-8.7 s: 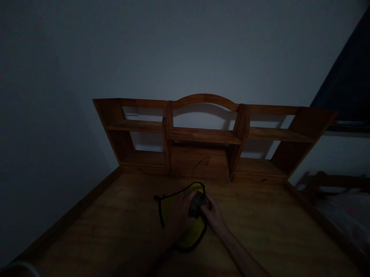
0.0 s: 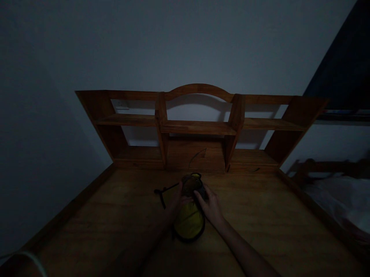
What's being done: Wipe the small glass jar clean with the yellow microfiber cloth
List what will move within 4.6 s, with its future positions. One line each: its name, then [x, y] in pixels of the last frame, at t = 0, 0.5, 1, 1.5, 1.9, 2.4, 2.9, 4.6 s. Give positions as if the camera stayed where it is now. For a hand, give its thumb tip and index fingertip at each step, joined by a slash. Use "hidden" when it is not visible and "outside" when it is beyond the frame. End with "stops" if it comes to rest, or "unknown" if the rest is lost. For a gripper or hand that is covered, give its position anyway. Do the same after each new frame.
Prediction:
yellow microfiber cloth with dark trim: [187, 210] [185, 205] [183, 205] [181, 203] [181, 205] [180, 206] [181, 205] [186, 206]
right hand: [197, 193]/[197, 186] [203, 192]/[202, 182] [206, 190]/[203, 187] [202, 189]/[201, 187] [199, 192]/[199, 187] [200, 195]/[198, 187] [203, 193]/[199, 193] [204, 191]/[202, 184]

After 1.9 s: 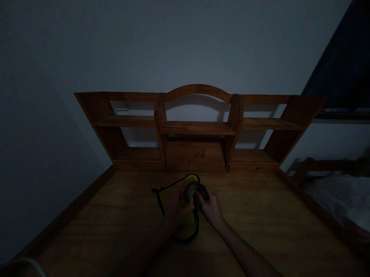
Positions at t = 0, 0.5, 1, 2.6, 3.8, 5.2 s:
left hand: [192, 199]/[185, 181] [191, 200]/[191, 187] [200, 211]/[191, 183] [194, 205]/[189, 188] [193, 199]/[188, 189] [187, 188]/[191, 188]
right hand: [199, 192]/[198, 188] [200, 195]/[198, 187] [203, 193]/[199, 194] [203, 192]/[201, 184] [202, 192]/[200, 189] [217, 213]/[213, 191]

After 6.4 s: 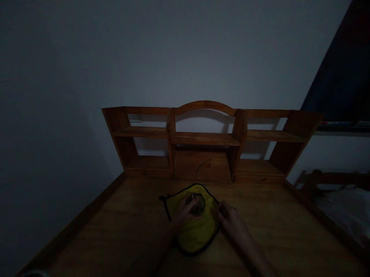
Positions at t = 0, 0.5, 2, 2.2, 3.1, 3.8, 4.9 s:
left hand: [198, 198]/[197, 197] [197, 200]/[196, 195] [205, 213]/[199, 207] stops
right hand: [218, 210]/[216, 209] [206, 202]/[203, 192] [207, 203]/[208, 197] [207, 202]/[207, 197] [205, 205]/[203, 198] stops

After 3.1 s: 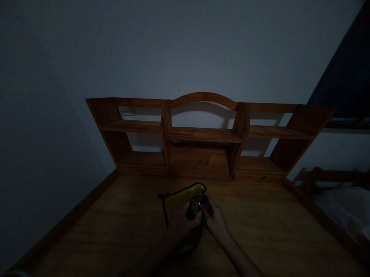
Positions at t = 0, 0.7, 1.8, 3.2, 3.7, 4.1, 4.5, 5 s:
left hand: [200, 212]/[197, 206] [199, 213]/[196, 207] [200, 213]/[197, 209] [198, 204]/[198, 198] [187, 197]/[191, 194] [202, 210]/[198, 196] [201, 209]/[198, 196] unknown
right hand: [203, 205]/[200, 198] [203, 206]/[201, 198] [203, 205]/[201, 198] [210, 203]/[206, 202] [208, 197]/[205, 193] [207, 201]/[205, 196] [211, 202]/[207, 199] [211, 204]/[206, 201]

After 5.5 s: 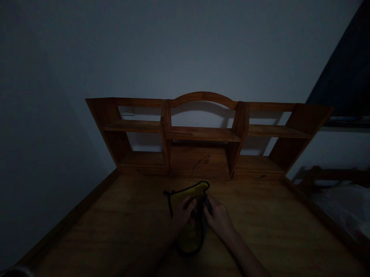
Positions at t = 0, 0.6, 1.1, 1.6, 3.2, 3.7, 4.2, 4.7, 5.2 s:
small glass jar: hidden [194, 212] [194, 212] [195, 210] [197, 200] [201, 205] [203, 206] [199, 201] [193, 196]
right hand: [206, 205]/[202, 197] [206, 206]/[203, 202] [202, 201]/[200, 200] [205, 205]/[201, 196] [207, 199]/[207, 187] [210, 200]/[206, 192] [211, 201]/[207, 194] [208, 198]/[205, 195] [203, 202]/[204, 191]

